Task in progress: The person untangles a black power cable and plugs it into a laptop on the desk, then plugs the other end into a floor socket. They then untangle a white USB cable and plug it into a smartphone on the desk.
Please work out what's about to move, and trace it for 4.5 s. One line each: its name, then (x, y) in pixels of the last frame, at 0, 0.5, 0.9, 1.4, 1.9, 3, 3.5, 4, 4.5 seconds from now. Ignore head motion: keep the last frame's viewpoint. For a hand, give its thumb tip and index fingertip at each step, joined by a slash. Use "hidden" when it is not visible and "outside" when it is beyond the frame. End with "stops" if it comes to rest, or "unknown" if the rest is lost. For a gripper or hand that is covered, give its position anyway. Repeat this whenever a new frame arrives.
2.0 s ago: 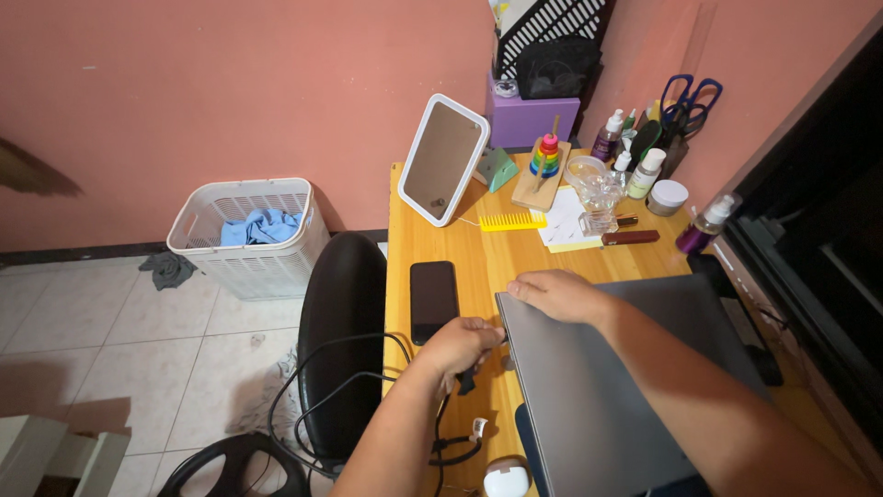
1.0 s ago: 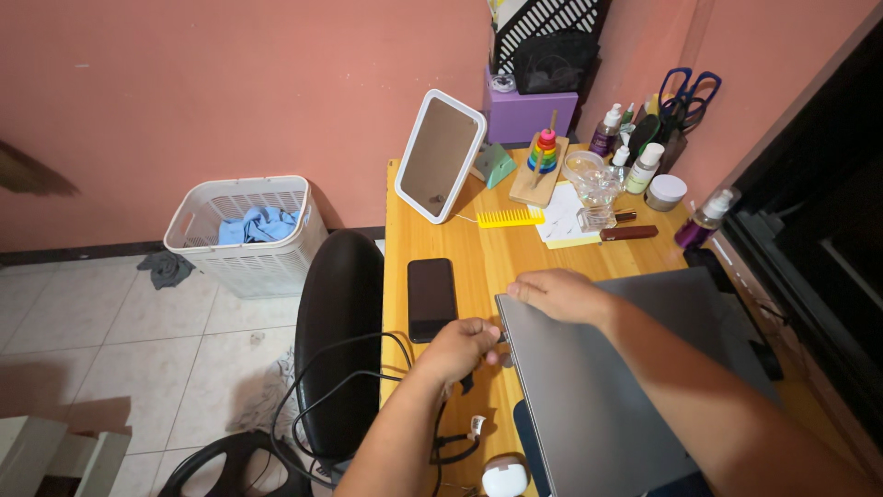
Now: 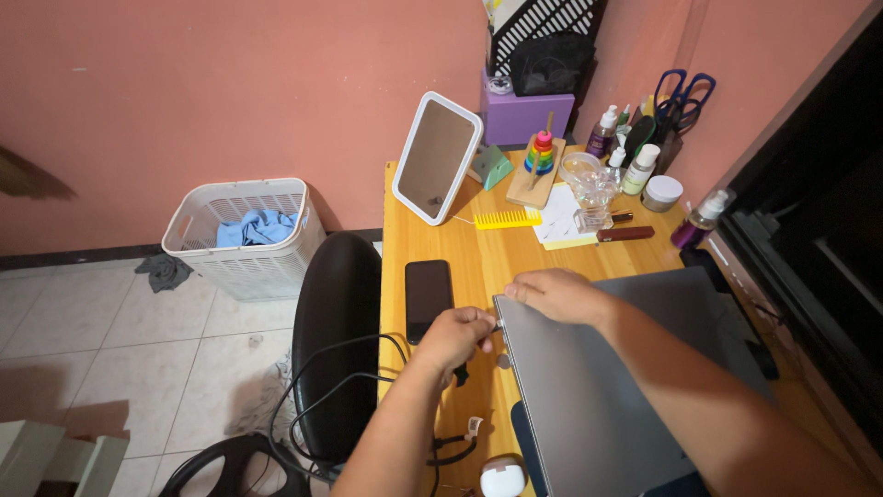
silver Acer laptop: (625, 384) (626, 388) (625, 387) (618, 388) (622, 386) (593, 363) (585, 362) (581, 372) (581, 372)
black power cable with adapter brick: (359, 392) (358, 391) (359, 390) (353, 392) (359, 420) (359, 420) (359, 420) (376, 469) (363, 487)
left hand: (493, 321)/(499, 328) (495, 322)/(491, 331) (496, 320)/(493, 330) (470, 337)/(473, 329) (493, 378)/(474, 369) (480, 357)/(485, 351) (457, 347)/(457, 333) (416, 451)/(405, 428) (396, 452)/(388, 424)
right hand: (511, 291)/(515, 296) (508, 295)/(512, 299) (506, 296)/(515, 302) (490, 301)/(498, 306) (485, 308)/(496, 313) (685, 351)/(701, 341) (663, 357)/(675, 332) (465, 444)/(472, 417) (409, 421)/(408, 417)

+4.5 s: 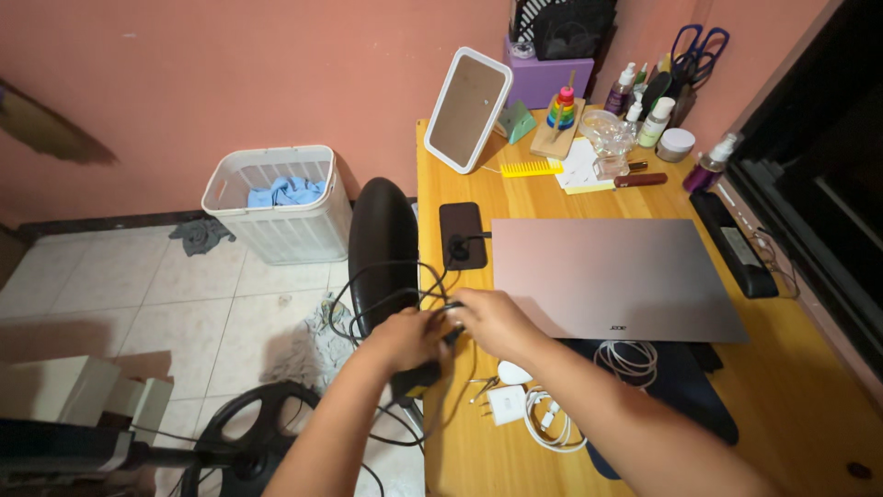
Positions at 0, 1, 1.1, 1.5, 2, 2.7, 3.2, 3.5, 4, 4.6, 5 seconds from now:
black power cable with adapter brick: (417, 370) (455, 312) (452, 295) (437, 30) (385, 244) (330, 337) (440, 496) outside outside outside outside
left hand: (443, 343)/(435, 325) (378, 179)/(387, 154) (303, 185)/(307, 149) (154, 462)/(306, 430) (384, 359)/(423, 258) (272, 384)/(283, 297) outside/(495, 426) (399, 446)/(418, 419) outside outside outside
right hand: (456, 313)/(455, 313) (444, 319)/(445, 276) (440, 290)/(437, 252) (396, 57)/outside (418, 347)/(464, 133) (591, 393)/(523, 363) outside/(446, 484) outside outside outside outside

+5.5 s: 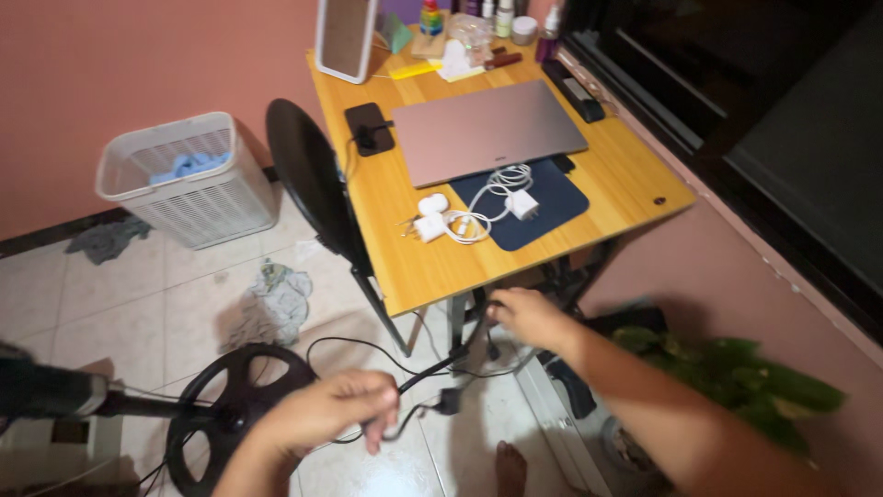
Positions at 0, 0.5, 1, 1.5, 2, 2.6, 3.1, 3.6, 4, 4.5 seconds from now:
black power cable with adapter brick: (435, 373) (458, 380) (492, 451) (488, 467) (504, 382) (447, 312) (450, 333) (410, 355) (406, 371) (409, 378)
left hand: (391, 393)/(389, 425) (455, 383)/(463, 404) (481, 496)/outside outside (511, 439)/(521, 445) (412, 385)/(425, 404) (394, 443)/(394, 450) (310, 401)/(314, 406) (348, 411)/(337, 419) (344, 424)/(341, 421)
right hand: (492, 314)/(493, 307) (471, 373)/(468, 367) (510, 369)/(505, 367) (494, 374)/(480, 364) (513, 272)/(491, 281) (516, 123)/(492, 110) (594, 29)/(547, 42) (473, 222)/(458, 224) (477, 235)/(465, 231) (469, 275)/(461, 277)

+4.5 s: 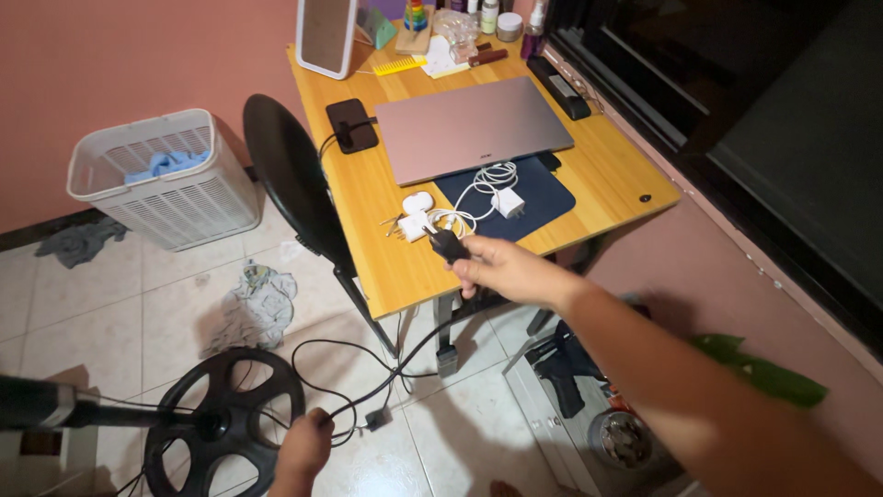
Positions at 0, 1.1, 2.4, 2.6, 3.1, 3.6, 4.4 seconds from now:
black power cable with adapter brick: (397, 373) (409, 359) (447, 398) (452, 440) (465, 448) (510, 441) outside
left hand: (331, 422)/(328, 419) (401, 402)/(394, 400) (462, 362)/(455, 355) (427, 327)/(424, 300) (440, 321)/(438, 307) (483, 343)/(470, 314) (441, 434)/(439, 407)
right hand: (457, 266)/(448, 269) (436, 265)/(429, 270) (460, 293)/(444, 292) (466, 298)/(444, 301) (470, 323)/(449, 329) (503, 348)/(496, 338) (499, 387)/(495, 380)

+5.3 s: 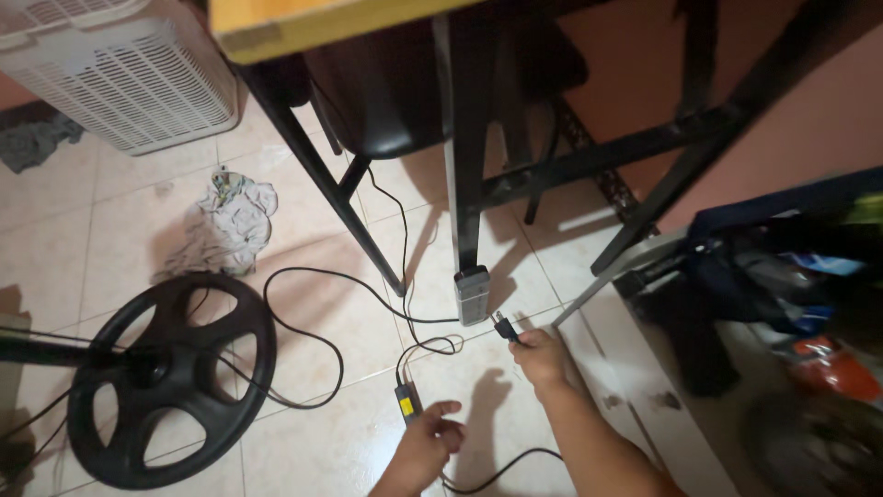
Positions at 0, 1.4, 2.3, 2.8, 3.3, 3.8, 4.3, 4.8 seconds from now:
black power cable with adapter brick: (411, 405) (413, 431) (418, 430) (421, 430) (424, 428) outside stops
left hand: (459, 437)/(460, 409) (471, 465)/(472, 441) (465, 463)/(470, 445) (468, 456)/(470, 440) (464, 455)/(465, 434) (475, 418)/(473, 392) (704, 65)/(653, 45) (491, 101)/(448, 83)
right hand: (510, 345)/(515, 340) (488, 354)/(495, 349) (493, 349)/(499, 344) (490, 346)/(497, 345) (489, 346)/(500, 340) (485, 364)/(481, 338) (696, 71)/(572, 70) outside

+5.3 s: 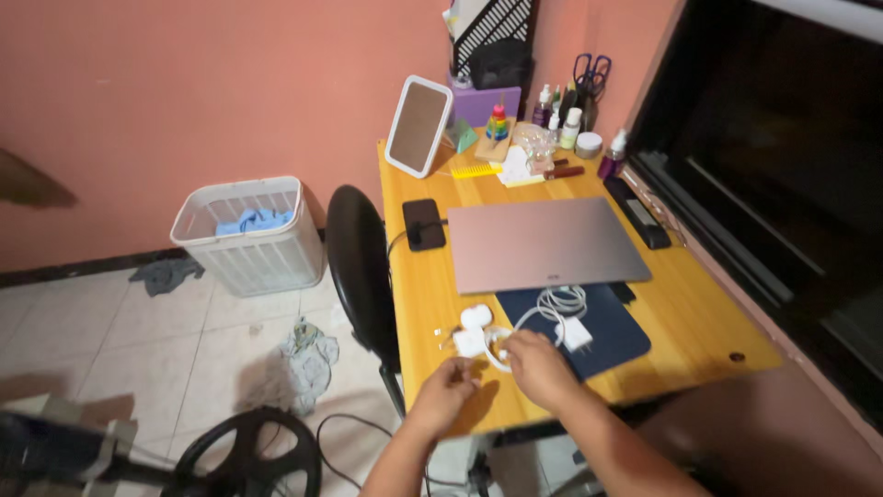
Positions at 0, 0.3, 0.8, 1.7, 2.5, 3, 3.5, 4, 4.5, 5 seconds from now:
white USB cable with charger: (494, 348) (493, 348) (500, 347) (492, 245) (501, 229) (500, 246) (502, 251) (521, 274) (517, 255) (514, 259)
left hand: (475, 386)/(472, 369) (487, 356)/(485, 341) (490, 345)/(482, 331) (481, 290)/(475, 273) (497, 235)/(499, 232) (498, 241)/(504, 246) (504, 250)/(506, 236) (508, 273)/(511, 252) (505, 246)/(505, 234) (492, 238)/(499, 237)
right hand: (513, 357)/(502, 346) (505, 347)/(493, 334) (506, 350)/(496, 339) (518, 227)/(508, 238) (520, 205)/(512, 205) (520, 233)/(520, 232) (539, 221)/(519, 209) (523, 232)/(516, 223) (561, 195)/(551, 190) (562, 214)/(540, 205)

